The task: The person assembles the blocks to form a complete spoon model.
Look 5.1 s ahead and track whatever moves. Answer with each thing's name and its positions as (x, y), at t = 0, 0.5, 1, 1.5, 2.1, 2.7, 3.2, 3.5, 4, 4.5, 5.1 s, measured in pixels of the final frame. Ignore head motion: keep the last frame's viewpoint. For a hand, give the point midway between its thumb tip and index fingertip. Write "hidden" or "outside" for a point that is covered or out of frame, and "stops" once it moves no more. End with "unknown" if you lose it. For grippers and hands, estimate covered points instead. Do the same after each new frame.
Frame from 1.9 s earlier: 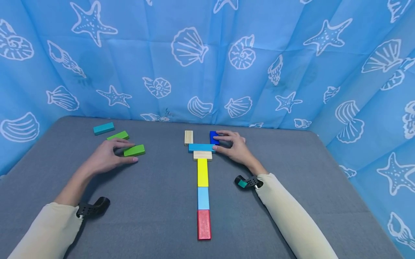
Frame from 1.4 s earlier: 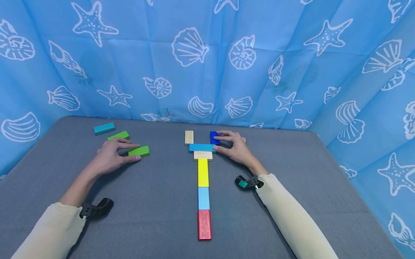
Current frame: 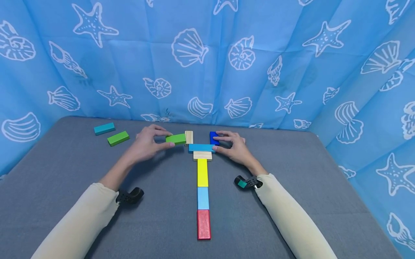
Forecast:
green wooden block: (176, 139) (201, 136) (202, 138) stops
left hand: (176, 140) (202, 136) (204, 138) (203, 139) (203, 137) (185, 134) (148, 132) (134, 133) (126, 136) stops

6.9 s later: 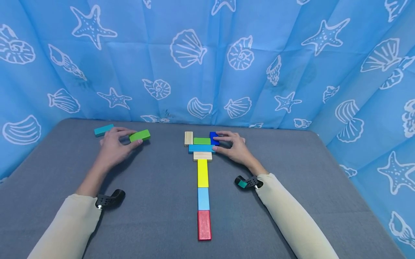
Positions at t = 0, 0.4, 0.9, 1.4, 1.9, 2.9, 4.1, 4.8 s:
green wooden block: (139, 136) (159, 137) (174, 142) (187, 137) (200, 132) (202, 135) stops
left hand: (142, 136) (161, 138) (176, 142) (190, 136) (203, 131) (205, 133) (204, 131) (181, 128)

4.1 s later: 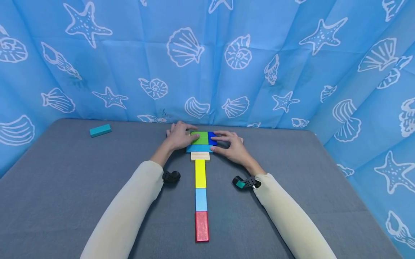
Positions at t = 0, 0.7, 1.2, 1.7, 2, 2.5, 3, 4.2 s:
teal wooden block: (101, 130) (101, 130) (101, 130) (101, 130) (101, 130) (100, 130) (102, 130) (111, 134)
left hand: (201, 131) (179, 128) (161, 126) (141, 121) (123, 121) (102, 127) (104, 130) (113, 134)

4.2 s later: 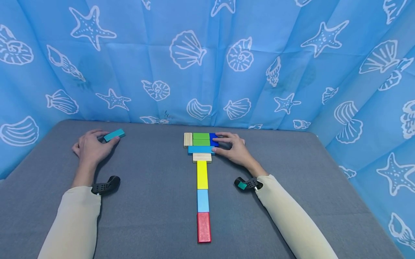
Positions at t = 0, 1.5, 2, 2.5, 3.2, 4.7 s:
teal wooden block: (114, 135) (149, 123) (172, 128) (184, 128) (201, 125) (201, 129)
left hand: (115, 135) (152, 123) (174, 128) (188, 128) (203, 124) (204, 127)

